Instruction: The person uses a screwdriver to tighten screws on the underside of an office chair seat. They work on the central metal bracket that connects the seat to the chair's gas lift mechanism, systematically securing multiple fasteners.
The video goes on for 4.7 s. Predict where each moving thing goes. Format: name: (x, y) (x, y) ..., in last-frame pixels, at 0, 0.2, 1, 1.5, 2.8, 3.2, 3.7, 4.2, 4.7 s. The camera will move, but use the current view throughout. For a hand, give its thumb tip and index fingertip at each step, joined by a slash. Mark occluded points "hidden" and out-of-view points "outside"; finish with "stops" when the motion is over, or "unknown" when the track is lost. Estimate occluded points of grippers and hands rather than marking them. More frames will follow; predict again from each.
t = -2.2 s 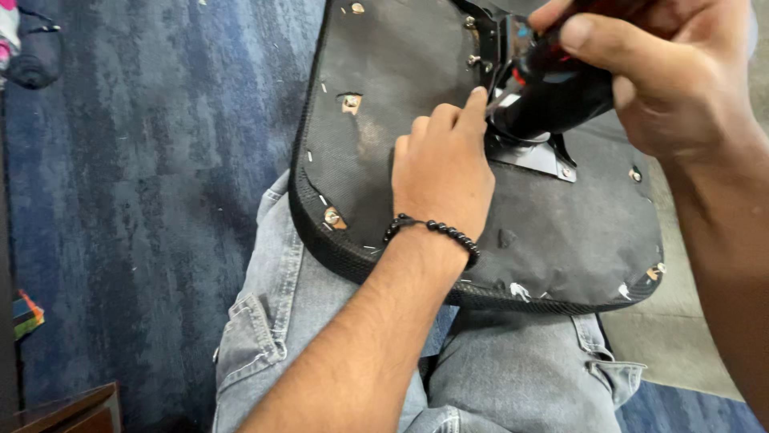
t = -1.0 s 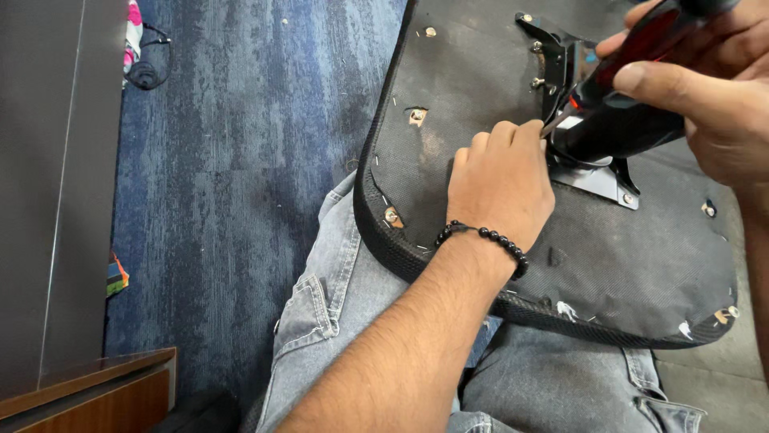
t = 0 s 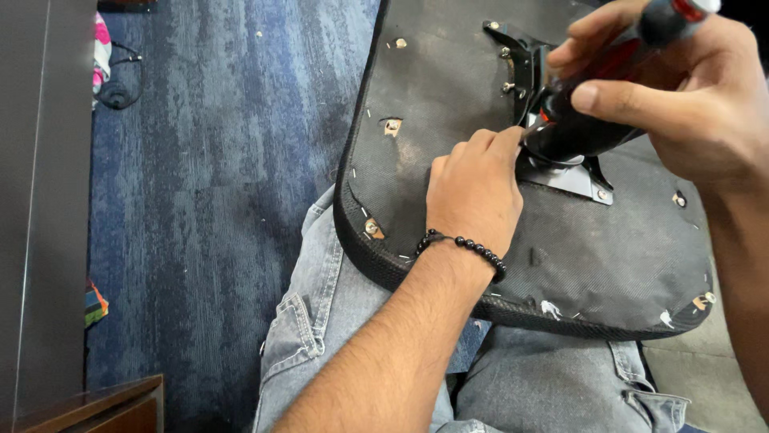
red and black screwdriver: (589, 77) (604, 83) (584, 73) (591, 77) (584, 58) (579, 65) (590, 67) (580, 72) (579, 69)
left hand: (512, 157)/(519, 132) (509, 168)/(522, 135) (515, 147)/(510, 142) (518, 144)/(504, 145) (528, 150)/(513, 133) (520, 143)/(512, 140) (528, 149)/(507, 129) (514, 147)/(509, 139) (506, 155)/(509, 142)
right hand: (583, 91)/(579, 35) (613, 98)/(581, 25) (587, 80)/(586, 36) (578, 75)/(593, 52) (600, 60)/(629, 23) (613, 80)/(609, 30) (597, 69)/(653, 5) (580, 59)/(621, 18) (600, 85)/(587, 40)

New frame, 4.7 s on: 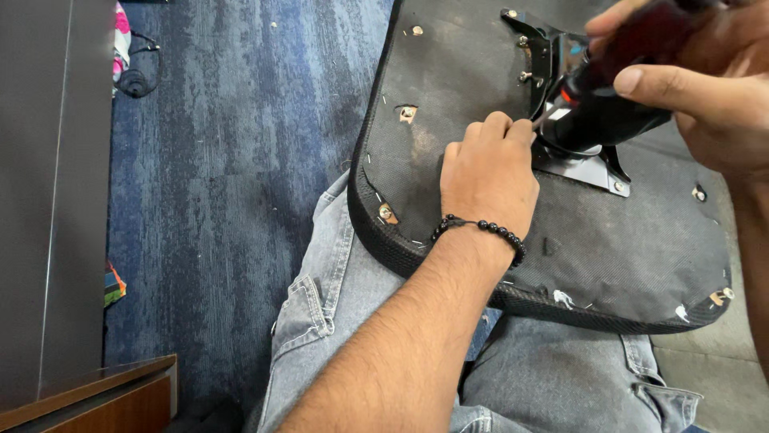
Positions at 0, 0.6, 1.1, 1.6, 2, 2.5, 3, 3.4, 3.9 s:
red and black screwdriver: (603, 60) (610, 49) (612, 55) (612, 51) (618, 55) (624, 68) (604, 49) (617, 56) (613, 50)
left hand: (525, 149)/(528, 137) (538, 138)/(531, 135) (540, 140)/(532, 137) (542, 143)/(534, 135) (537, 142)/(530, 138) (549, 149)/(532, 141) (544, 136)/(541, 126) (550, 134)/(549, 119) (553, 129)/(539, 126)
right hand: (623, 76)/(612, 30) (634, 53)/outside (630, 48)/(689, 19) (649, 41)/(687, 3) (652, 41)/outside (700, 21)/(694, 55) (667, 3)/(655, 15) (717, 1)/(669, 3) (675, 1)/(658, 13)

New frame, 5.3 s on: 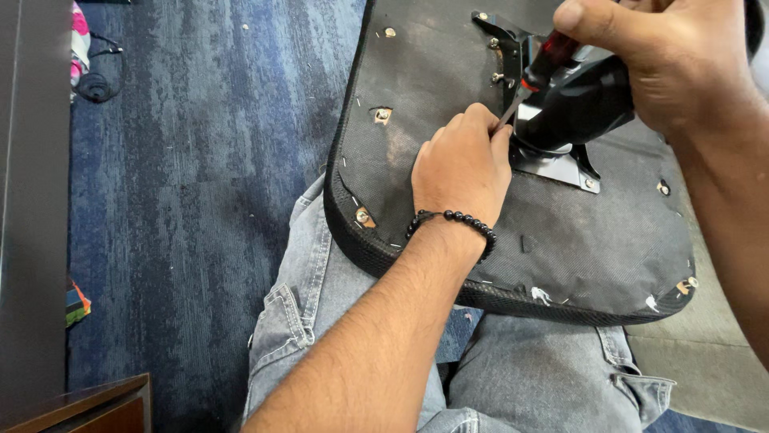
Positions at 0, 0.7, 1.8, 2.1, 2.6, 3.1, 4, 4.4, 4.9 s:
red and black screwdriver: (550, 55) (553, 48) (546, 50) (542, 50) (540, 53) (545, 60) (594, 118) (557, 157) (555, 187)
left hand: (508, 127)/(491, 134) (512, 122)/(502, 115) (507, 122)/(498, 119) (509, 123)/(494, 129) (509, 125)/(488, 130) (506, 127)/(500, 122) (511, 143)/(496, 140) (502, 146)/(505, 132) (489, 159)/(486, 118)
right hand: (570, 17)/(580, 40) (615, 14)/(602, 25) (612, 19)/(589, 33) (602, 24)/(592, 32) (573, 33)/(581, 46) (592, 49)/(589, 65) (622, 130)/(625, 61) (551, 191)/(590, 141) (563, 199)/(621, 215)

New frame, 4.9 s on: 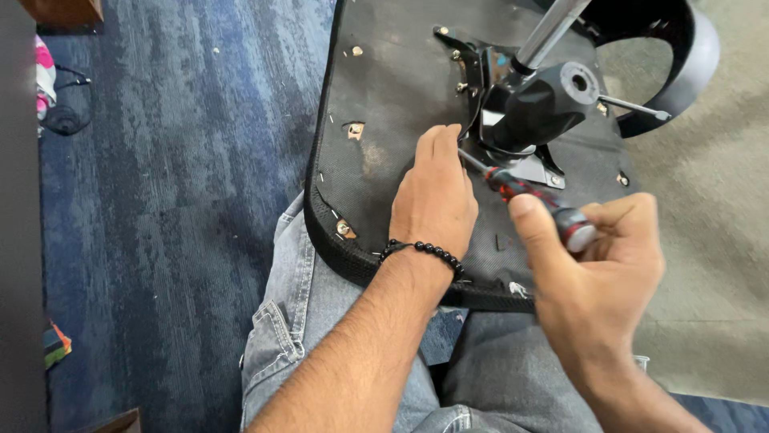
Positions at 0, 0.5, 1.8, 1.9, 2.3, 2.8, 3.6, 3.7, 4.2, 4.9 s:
red and black screwdriver: (521, 195) (554, 231) (553, 221) (555, 221) (553, 203) (551, 185) (545, 99) (552, 102) (557, 100) (546, 125)
left hand: (460, 169)/(456, 129) (457, 174)/(444, 135) (454, 179)/(460, 138) (450, 177)/(450, 130) (449, 170)/(439, 137) (449, 167)/(440, 142) (468, 159)/(457, 148) (470, 160)/(458, 152) (468, 159)/(465, 151) (466, 157)/(458, 140)
right hand: (529, 206)/(585, 220) (560, 244)/(564, 220) (581, 231)/(576, 215) (581, 231)/(576, 217) (576, 202)/(567, 190) (576, 183)/(570, 175) (545, 110)/(554, 84) (533, 97)/(554, 82) (551, 109)/(570, 67) (511, 126)/(559, 110)

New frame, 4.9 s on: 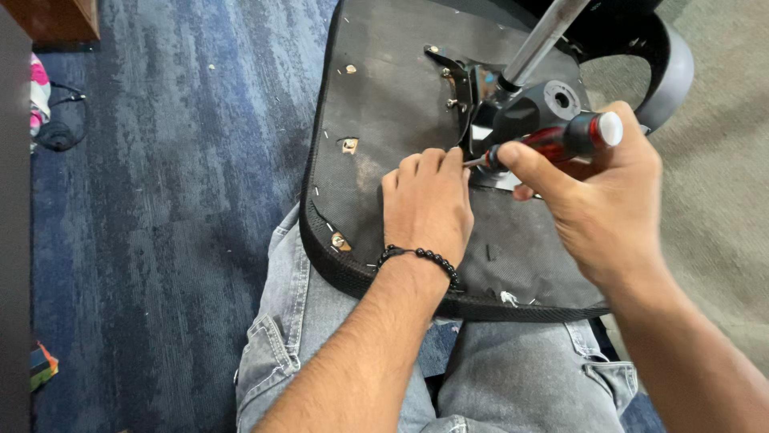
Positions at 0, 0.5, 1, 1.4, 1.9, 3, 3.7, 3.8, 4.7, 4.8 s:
red and black screwdriver: (543, 146) (673, 205) (631, 250) (641, 258) (651, 286) (664, 308) (576, 217) (540, 228) (544, 234) (547, 234)
black office chair seat with bracket and gas lift: (466, 154) (466, 154) (472, 159) (472, 170) (473, 169) (467, 163) (459, 156) (451, 148) (438, 156) (440, 155)
left hand: (468, 173)/(460, 156) (456, 204)/(435, 129) (368, 135)/(337, 156) (363, 128)/(322, 151) (375, 123)/(332, 140) (376, 126)/(327, 131) (396, 150)/(341, 104) (405, 152)/(349, 104) (378, 170)/(371, 149) (377, 172)/(368, 146)
right hand: (509, 146)/(555, 132) (684, 158)/(680, 172) (597, 219)/(600, 198) (605, 226)/(610, 209) (614, 247)/(622, 239) (622, 268)/(639, 252) (538, 212)/(559, 197) (511, 225)/(528, 202) (514, 235)/(535, 217) (516, 233)/(536, 215)

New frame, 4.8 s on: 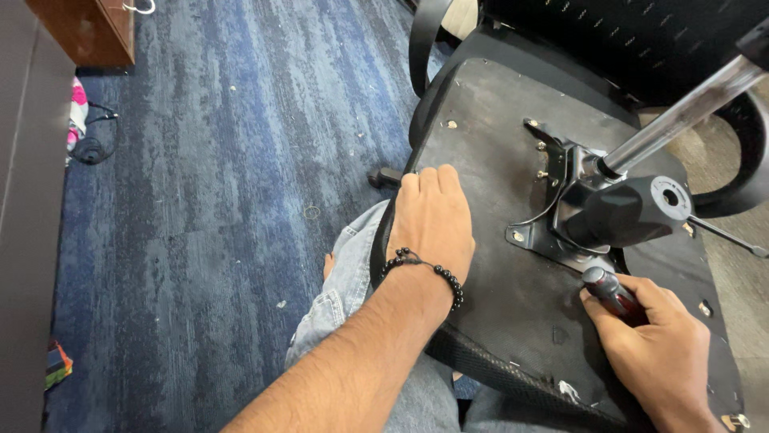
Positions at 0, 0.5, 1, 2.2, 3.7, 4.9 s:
red and black screwdriver: (622, 303) (617, 302) (613, 304) (612, 305) (619, 317) (538, 292)
black office chair seat with bracket and gas lift: (559, 231) (553, 229) (553, 228) (554, 230) (545, 221) (543, 221)
left hand: (453, 224)/(447, 197) (442, 201)/(435, 179) (443, 186)/(430, 180) (445, 191)/(429, 179) (550, 255)/(537, 205) (555, 231)/(523, 253)
right hand: (589, 298)/(609, 281) (586, 296)/(606, 278) (583, 300)/(600, 280) (580, 303)/(594, 280) (610, 349)/(623, 315) (552, 280)/(523, 280)

